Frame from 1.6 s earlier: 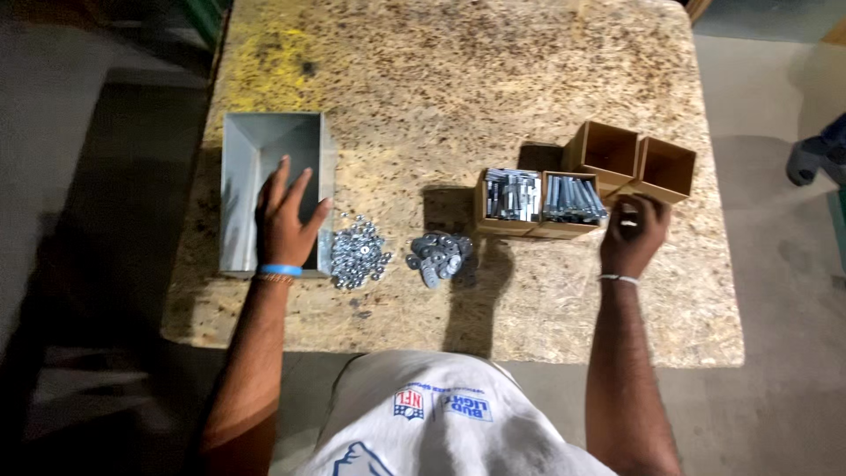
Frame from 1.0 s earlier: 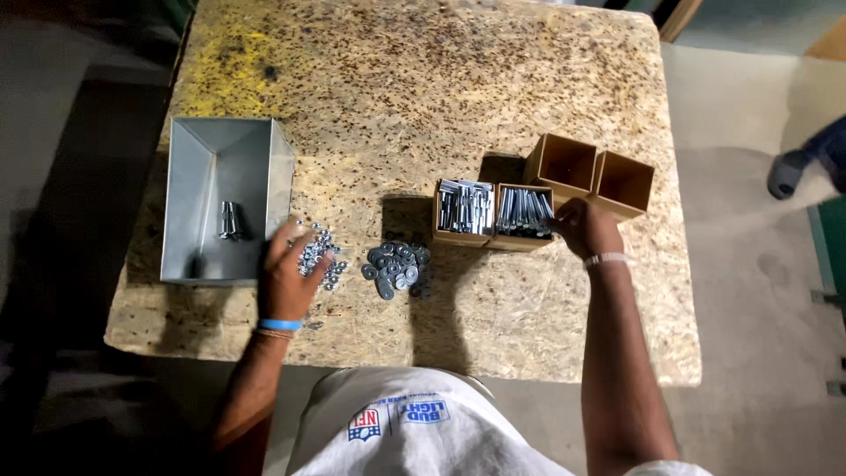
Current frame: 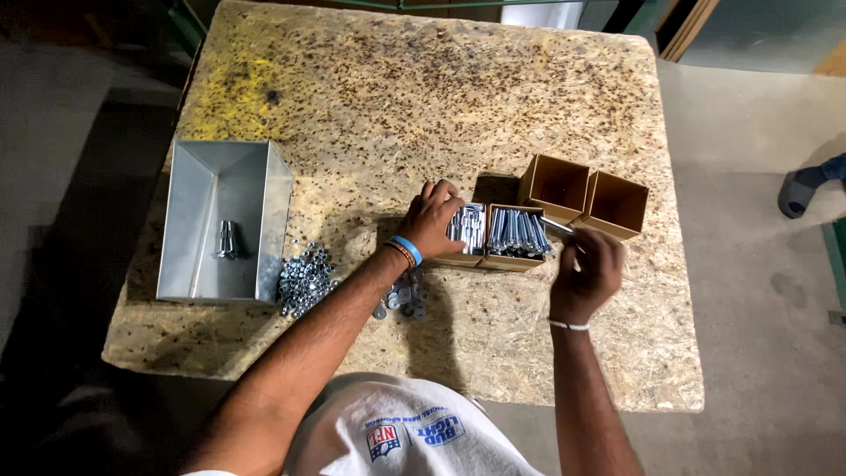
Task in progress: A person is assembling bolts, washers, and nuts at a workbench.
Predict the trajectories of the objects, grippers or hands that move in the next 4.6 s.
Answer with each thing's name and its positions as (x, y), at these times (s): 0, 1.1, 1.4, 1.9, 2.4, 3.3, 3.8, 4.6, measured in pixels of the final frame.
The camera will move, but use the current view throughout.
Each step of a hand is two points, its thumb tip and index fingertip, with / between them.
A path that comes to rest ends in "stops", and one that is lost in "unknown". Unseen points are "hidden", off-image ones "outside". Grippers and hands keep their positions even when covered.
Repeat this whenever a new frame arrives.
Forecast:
steel bolt: (559, 227) (396, 302) (344, 328) (414, 318) (426, 313) (393, 305) (381, 302) (379, 304)
metal anchor sleeve: hidden (355, 307) (345, 327) hidden hidden hidden hidden (397, 304)
left hand: (461, 244)/(462, 209) (370, 311)/(376, 298) (365, 335)/(365, 323) (377, 324)/(370, 315) (380, 317)/(377, 313) (383, 307)/(386, 298) (324, 312)/(321, 305) (361, 309)/(360, 295)
right hand: (569, 239)/(576, 232) (432, 297)/(435, 292) (372, 325)/(369, 314) (425, 323)/(425, 327) (436, 315)/(436, 319) (399, 303)/(399, 310) (397, 297)/(397, 305) (378, 303)/(379, 299)

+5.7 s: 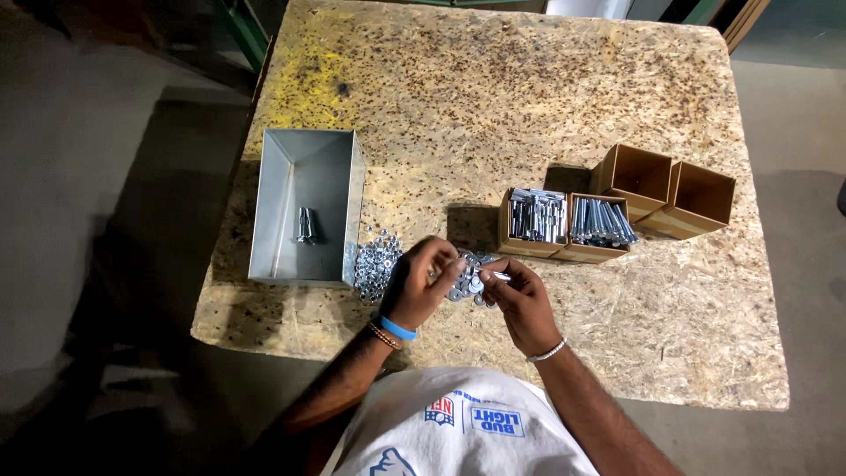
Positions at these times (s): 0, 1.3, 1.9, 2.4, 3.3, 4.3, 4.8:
steel bolt: (494, 274) (389, 240) (340, 230) (304, 223) stops
steel bolt: hidden hidden hidden hidden (626, 221) (501, 272) (483, 294)
metal anchor sleeve: (501, 276) (394, 240) hidden hidden hidden hidden hidden
metal anchor sleeve: hidden hidden hidden hidden hidden (454, 275) (472, 293)
flat steel washer: (476, 271) (368, 241) hidden hidden hidden hidden hidden
left hand: (459, 267)/(465, 262) (381, 247)/(380, 236) (321, 234)/(323, 231) (458, 215)/(455, 213) (543, 230)/(550, 195) (484, 277)/(470, 251) (497, 297)/(494, 268)
right hand: (482, 273)/(480, 273) (450, 277)/(460, 250) (629, 236)/(641, 233) (595, 241)/(591, 227) (614, 216)/(612, 212) (532, 265)/(525, 261) (501, 280)/(483, 280)

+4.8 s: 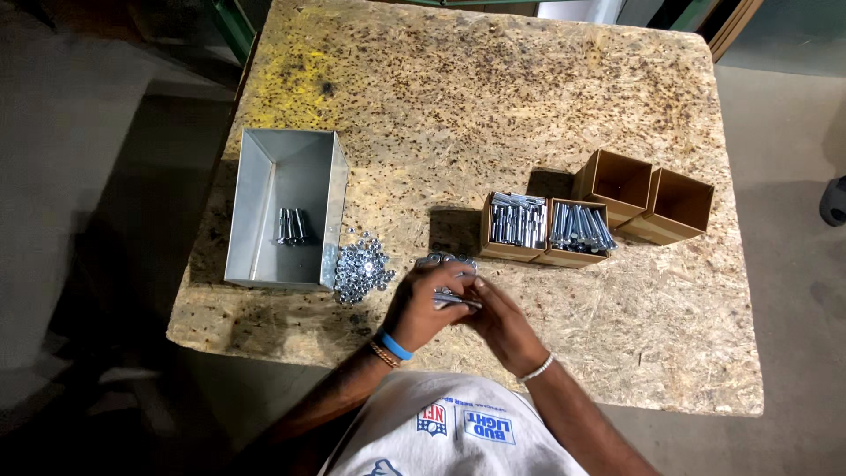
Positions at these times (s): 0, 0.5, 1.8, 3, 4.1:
steel bolt: (459, 300) (498, 293) (470, 287) (482, 286) (480, 280)
metal anchor sleeve: (448, 299) (503, 297) hidden (492, 290) (489, 284)
left hand: (472, 303)/(468, 274) (438, 302)/(432, 294) (429, 282)/(431, 274) (456, 288)/(460, 273) (451, 279)/(456, 272)
right hand: (478, 286)/(460, 285) (499, 289)/(495, 289) (471, 281)/(475, 282) (471, 291)/(476, 286) (466, 286)/(472, 281)

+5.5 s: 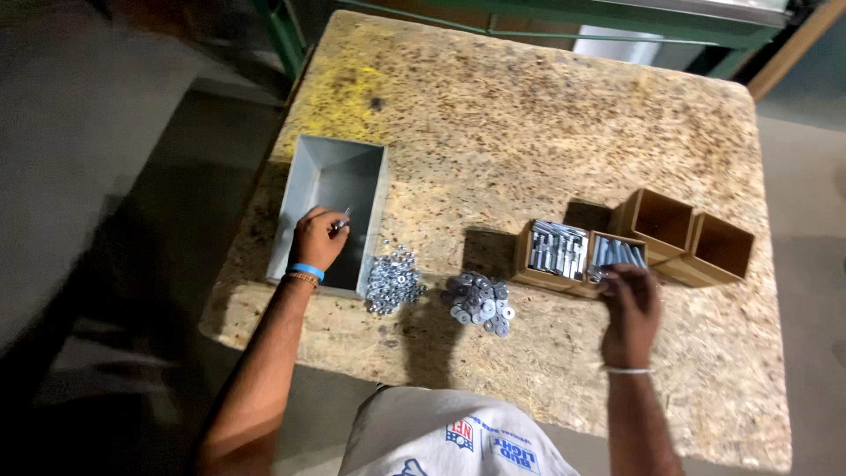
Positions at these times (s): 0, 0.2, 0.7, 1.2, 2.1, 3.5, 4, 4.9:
steel bolt: hidden hidden hidden hidden (591, 294) (529, 306) (513, 309) (529, 295)
metal anchor sleeve: hidden hidden hidden hidden (542, 240) (532, 312) hidden hidden
flat steel washer: hidden hidden hidden hidden hidden hidden (508, 303) (527, 289)
left hand: (347, 229)/(347, 220) (342, 240)/(349, 243) (358, 218)/(360, 220) (550, 271)/(549, 253) (529, 229)/(541, 227) (471, 303)/(467, 299) (499, 295)/(506, 288) (423, 288)/(420, 284)
right hand: (607, 273)/(614, 265) (698, 278)/(710, 281) (629, 276)/(638, 272) (648, 267)/(653, 274) (599, 300)/(597, 297) (537, 311)/(529, 304) (515, 309)/(508, 303) (535, 302)/(528, 298)

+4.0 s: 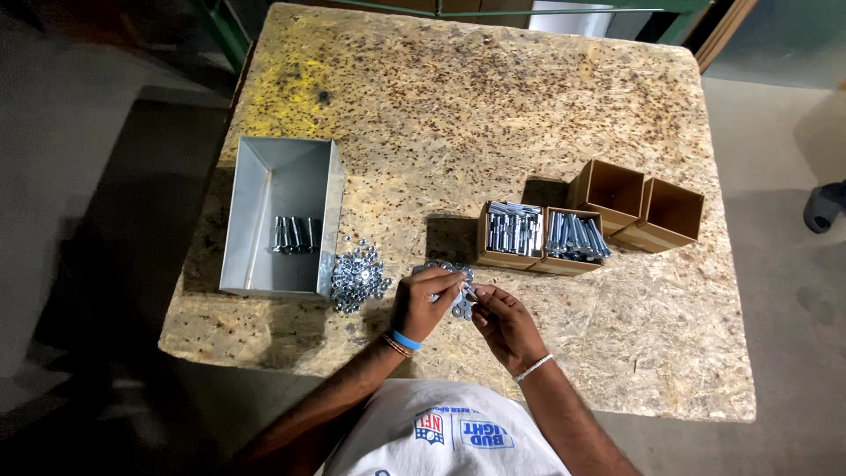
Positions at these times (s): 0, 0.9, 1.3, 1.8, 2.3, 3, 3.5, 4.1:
steel bolt: (476, 295) (488, 279) (478, 294) (479, 292) (479, 292) (473, 294) (440, 300) (293, 235)
metal anchor sleeve: hidden hidden (484, 296) (483, 293) (484, 295) (479, 297) (446, 301) hidden
flat steel washer: (468, 290) (486, 274) (462, 288) (463, 288) (464, 289) (457, 290) hidden hidden
left hand: (459, 283)/(465, 275) (391, 283)/(388, 279) (448, 287)/(453, 272) (451, 287)/(457, 274) (454, 294)/(463, 282) (441, 290)/(451, 289) (425, 297)/(427, 291) (297, 237)/(298, 231)
right hand: (478, 294)/(471, 289) (494, 285)/(488, 283) (471, 298)/(469, 292) (471, 296)/(472, 288) (469, 297)/(469, 290) (463, 297)/(463, 290) (436, 304)/(437, 296) (525, 255)/(528, 242)

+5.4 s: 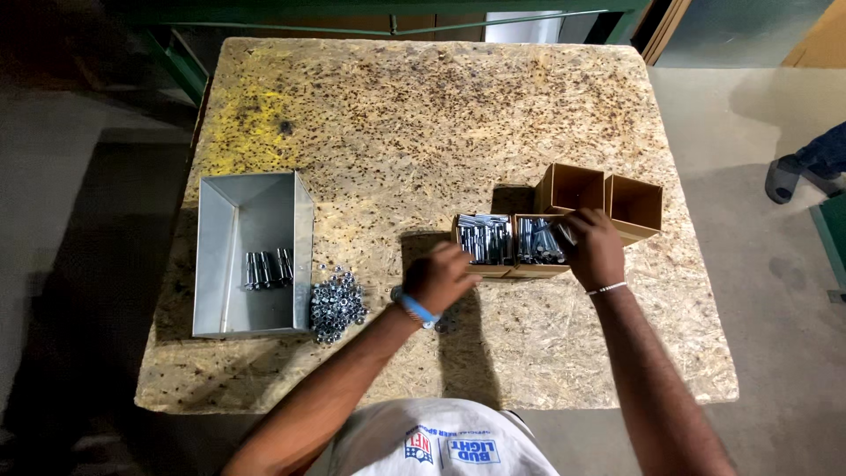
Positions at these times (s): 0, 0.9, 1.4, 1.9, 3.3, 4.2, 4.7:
steel bolt: (566, 233) (541, 297) (539, 297) (475, 324) (454, 318) (446, 319) (447, 331)
metal anchor sleeve: hidden hidden (497, 248) (436, 326) hidden hidden (455, 334)
flat steel washer: hidden hidden hidden hidden (445, 312) (443, 314) (428, 326)
left hand: (474, 272)/(472, 261) (510, 264)/(499, 227) (496, 270)/(508, 233) (456, 329)/(456, 319) (440, 308)/(441, 305) (361, 310)/(356, 316) (411, 333)/(416, 320)
right hand: (551, 238)/(550, 227) (547, 298)/(536, 296) (544, 301)/(538, 293) (473, 329)/(472, 320) (460, 316)/(456, 317) (452, 317)/(450, 320) (436, 329)/(436, 328)

